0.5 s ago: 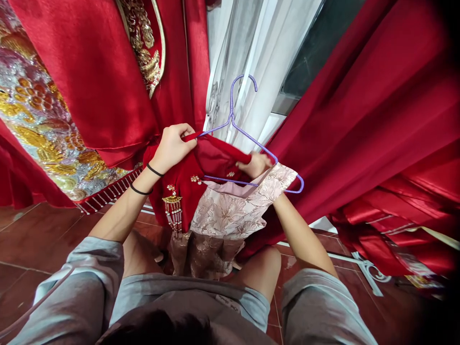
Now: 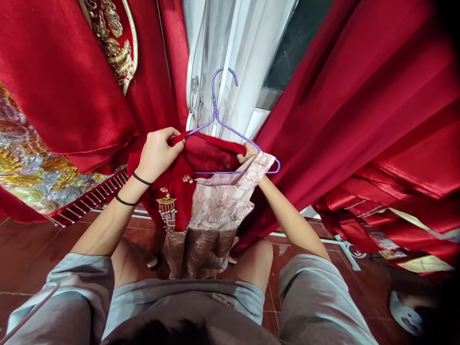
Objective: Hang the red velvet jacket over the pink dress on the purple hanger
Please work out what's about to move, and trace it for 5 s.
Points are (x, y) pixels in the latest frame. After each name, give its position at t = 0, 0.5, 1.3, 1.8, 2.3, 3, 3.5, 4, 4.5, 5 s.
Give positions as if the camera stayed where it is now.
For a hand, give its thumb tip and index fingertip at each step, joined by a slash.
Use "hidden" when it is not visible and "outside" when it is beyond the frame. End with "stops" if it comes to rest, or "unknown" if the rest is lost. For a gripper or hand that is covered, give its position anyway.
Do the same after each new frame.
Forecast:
red velvet jacket: (183, 177) (185, 180) (206, 162) (197, 169) (207, 169) (208, 171) (204, 167) stops
pink brocade dress: (212, 216) (212, 216) (215, 217) (206, 221) (196, 244) stops
left hand: (181, 142)/(182, 141) (185, 142)/(182, 142) (247, 169)/(240, 170) (239, 169)/(236, 163) unknown

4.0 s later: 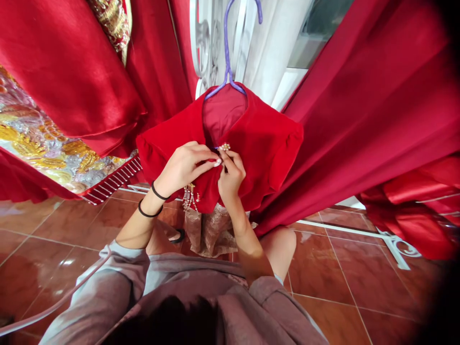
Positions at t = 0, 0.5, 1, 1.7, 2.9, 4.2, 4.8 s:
left hand: (219, 163)/(219, 161) (220, 152)/(220, 150) (221, 152)/(220, 153) (218, 155)/(221, 156) (223, 153)/(224, 157) (218, 159)/(223, 157) (208, 157)/(212, 157)
right hand: (227, 159)/(218, 151) (226, 158)/(221, 152) (224, 159)/(216, 152) (226, 154)/(232, 151) (225, 155)/(231, 152) (228, 156)/(231, 142) (228, 140)/(225, 145)

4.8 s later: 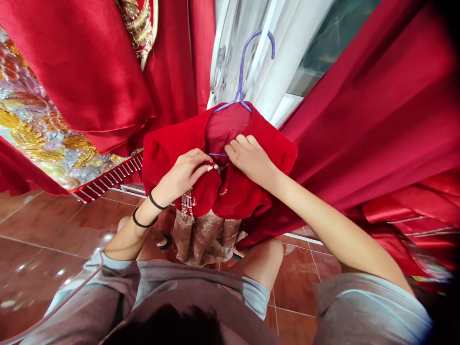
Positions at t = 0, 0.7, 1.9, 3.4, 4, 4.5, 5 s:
left hand: (212, 165)/(215, 165) (222, 155)/(223, 158) (229, 160)/(231, 161) (223, 168)/(224, 171) (226, 172)/(224, 175) (227, 170)/(227, 170) (226, 175)/(225, 176)
right hand: (231, 151)/(227, 154) (224, 156)/(220, 151) (234, 158)/(231, 161) (229, 158)/(228, 167) (232, 164)/(229, 172) (233, 162)/(225, 164) (228, 173)/(225, 172)

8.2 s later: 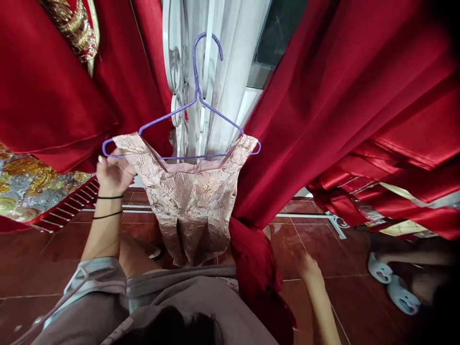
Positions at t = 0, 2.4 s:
pink brocade dress: (190, 196) (187, 236)
left hand: (106, 155)/(134, 153) (153, 218)/(155, 217)
right hand: (284, 237)/(285, 238) (211, 210)/(211, 210)

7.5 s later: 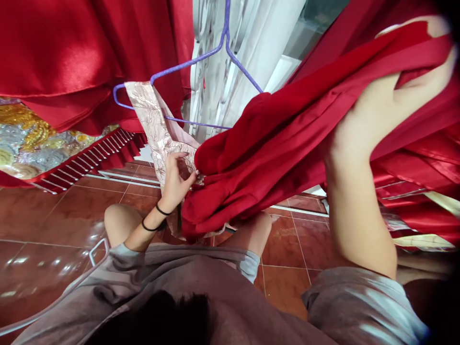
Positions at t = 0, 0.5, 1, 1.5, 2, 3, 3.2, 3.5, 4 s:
red velvet jacket: (287, 144) (260, 151) (216, 165) (182, 185) (120, 192) (107, 145) (105, 130) (166, 153) (157, 157)
left hand: (199, 174)/(194, 167) (227, 196)/(224, 176) (92, 109)/(88, 98) (111, 151)/(107, 157) (29, 139)/(21, 135) (24, 84)/(37, 116) (36, 85)/(44, 109) (223, 168)/(218, 163) (125, 157)/(111, 147)
right hand: (387, 49)/(328, 58) (312, 66)/(293, 75) (303, 145)/(286, 136) (229, 167)/(226, 172) (140, 188)/(143, 152) (139, 67)/(136, 66) (142, 50)/(138, 34) (188, 77)/(177, 74) (165, 82)/(162, 64)

